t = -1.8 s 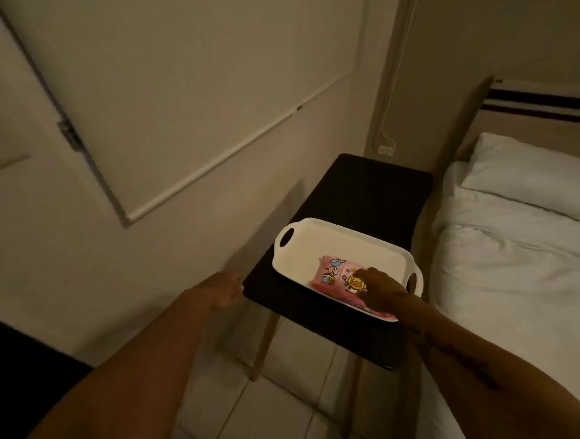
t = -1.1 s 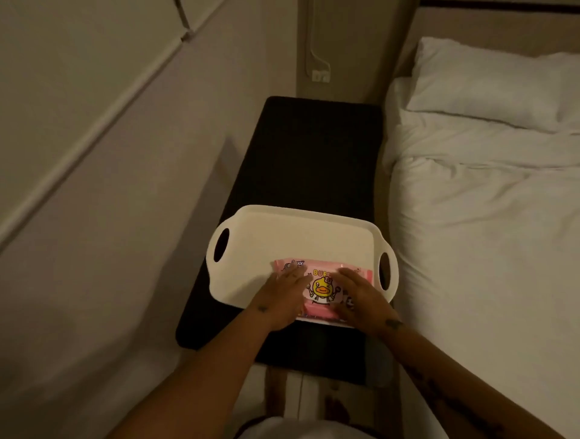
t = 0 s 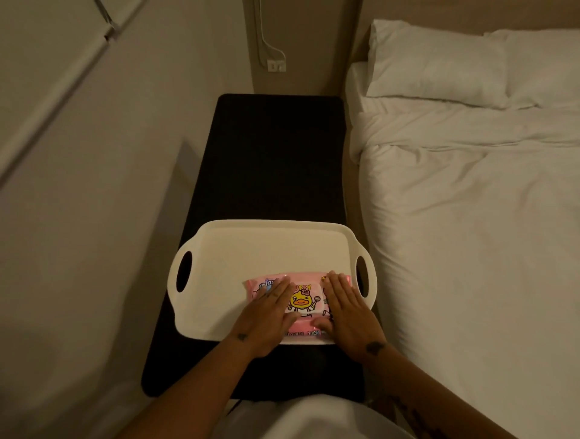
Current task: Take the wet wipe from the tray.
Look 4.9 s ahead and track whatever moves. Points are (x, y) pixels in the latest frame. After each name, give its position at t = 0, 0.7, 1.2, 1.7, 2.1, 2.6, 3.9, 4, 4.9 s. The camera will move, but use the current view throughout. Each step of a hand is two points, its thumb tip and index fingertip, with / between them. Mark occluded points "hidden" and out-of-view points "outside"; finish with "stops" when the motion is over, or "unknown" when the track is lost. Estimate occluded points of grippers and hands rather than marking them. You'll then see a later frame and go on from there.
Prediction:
left hand: (309, 309)/(295, 276) (295, 265)/(287, 248) (292, 285)/(294, 258) (307, 306)/(308, 285) (305, 307)/(317, 291) (315, 303)/(314, 291) (293, 317)/(277, 283) stops
right hand: (312, 308)/(329, 288) (313, 305)/(332, 283) (312, 322)/(316, 270) (318, 320)/(329, 296) (318, 323)/(330, 301) (318, 323)/(331, 300) (297, 307)/(298, 289) (296, 307)/(298, 292) (304, 305)/(305, 297)

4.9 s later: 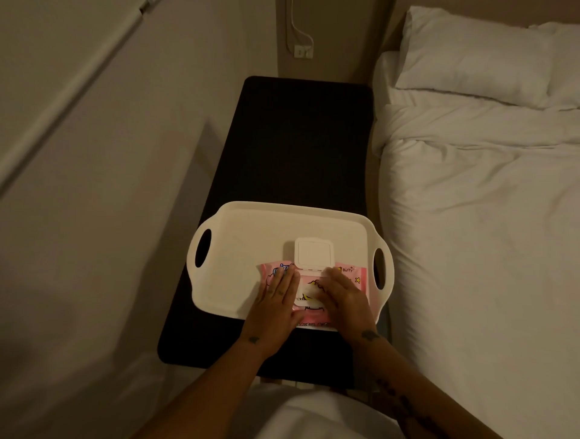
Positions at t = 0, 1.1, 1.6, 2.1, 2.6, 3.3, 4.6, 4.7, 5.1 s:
white wet wipe: hidden (322, 291) (321, 293) (333, 291) (343, 286) (345, 278) (366, 282) (361, 283) (357, 286)
left hand: (307, 303)/(293, 263) (308, 307)/(294, 264) (305, 307)/(293, 263) (300, 309)/(295, 262) (300, 310)/(295, 261) (297, 309)/(313, 277) (308, 297)/(319, 290) (309, 301)/(318, 295) (309, 334)/(319, 313)
right hand: (319, 291)/(320, 283) (327, 309)/(327, 296) (333, 301)/(332, 289) (350, 294)/(350, 291) (363, 289)/(362, 286) (351, 281)/(354, 283) (368, 281)/(371, 282) (362, 284)/(366, 284) (355, 282)/(359, 283)

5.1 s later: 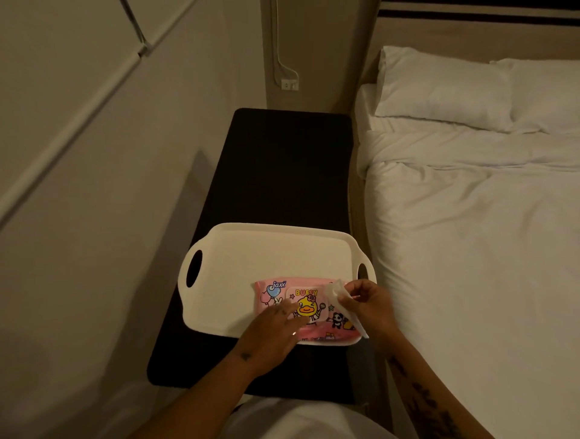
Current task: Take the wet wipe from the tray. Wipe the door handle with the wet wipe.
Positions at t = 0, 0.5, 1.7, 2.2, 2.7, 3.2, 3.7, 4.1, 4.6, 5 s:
white wet wipe: (341, 299) (343, 301) (305, 295) (243, 342) outside hidden hidden hidden hidden hidden
left hand: (297, 349)/(307, 327) (308, 335)/(312, 316) (291, 283)/(293, 283) (218, 338)/(226, 326) outside unknown
right hand: (339, 296)/(343, 296) (339, 295)/(343, 296) (316, 272)/(313, 285) (246, 310)/(246, 319) outside unknown

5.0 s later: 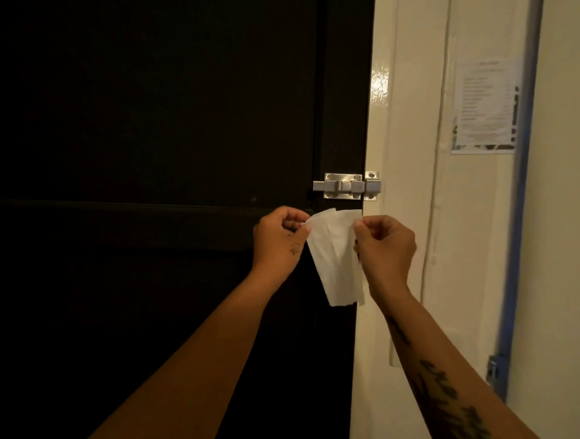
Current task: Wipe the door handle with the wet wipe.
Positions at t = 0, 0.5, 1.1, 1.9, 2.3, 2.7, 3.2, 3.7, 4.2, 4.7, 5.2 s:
white wet wipe: (337, 253) (320, 227) (318, 221) (337, 252) (336, 261) (337, 266) (338, 261) (328, 223) (317, 228) (326, 236) (354, 255)
left hand: (308, 223)/(309, 216) (296, 221)/(298, 213) (291, 238)/(288, 203) stops
right hand: (357, 218)/(355, 219) (314, 233)/(328, 218) (309, 239)/(313, 222) (329, 238)/(322, 215) (335, 243)/(333, 217) (335, 251)/(340, 230) (335, 254)/(334, 225) (322, 255)/(321, 221) (298, 263)/(311, 229) (305, 281)/(309, 237) (317, 286)/(306, 258)

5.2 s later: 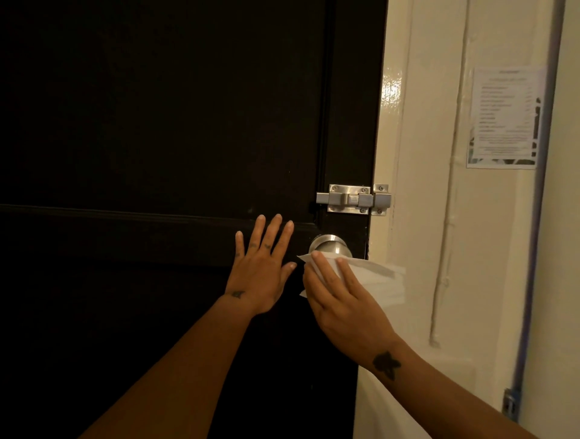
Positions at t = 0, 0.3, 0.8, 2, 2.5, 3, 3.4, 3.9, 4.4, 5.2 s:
white wet wipe: (361, 276) (364, 272) (349, 321) (339, 278) (355, 271) (362, 283) (331, 287) (341, 284) (342, 292) (348, 309)
right hand: (319, 310)/(308, 278) (332, 311)/(312, 283) (333, 281)/(331, 259) (342, 274)/(356, 240) (349, 265)/(355, 240) (364, 280)/(373, 250) (336, 286)/(366, 260) (344, 283)/(351, 251) (346, 291)/(360, 263) (355, 308)/(365, 280)

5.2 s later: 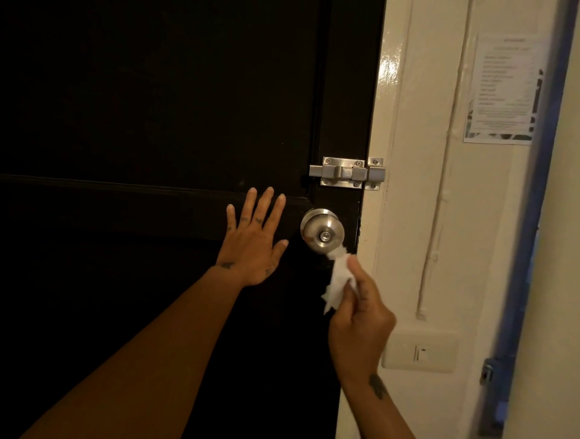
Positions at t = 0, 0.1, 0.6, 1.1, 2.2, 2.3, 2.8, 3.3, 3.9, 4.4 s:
white wet wipe: (338, 281) (358, 264) (331, 204) (323, 201) (321, 218) (322, 217) (315, 225) (306, 245) (312, 244) (314, 225)
right hand: (345, 280)/(356, 253) (363, 264)/(372, 238) (332, 231)/(328, 210) (322, 218)/(318, 202) (328, 226)/(326, 221) (324, 228)/(326, 219) (287, 261)/(294, 239) (289, 278)/(292, 259) (300, 264)/(306, 246) (313, 237)/(321, 219)

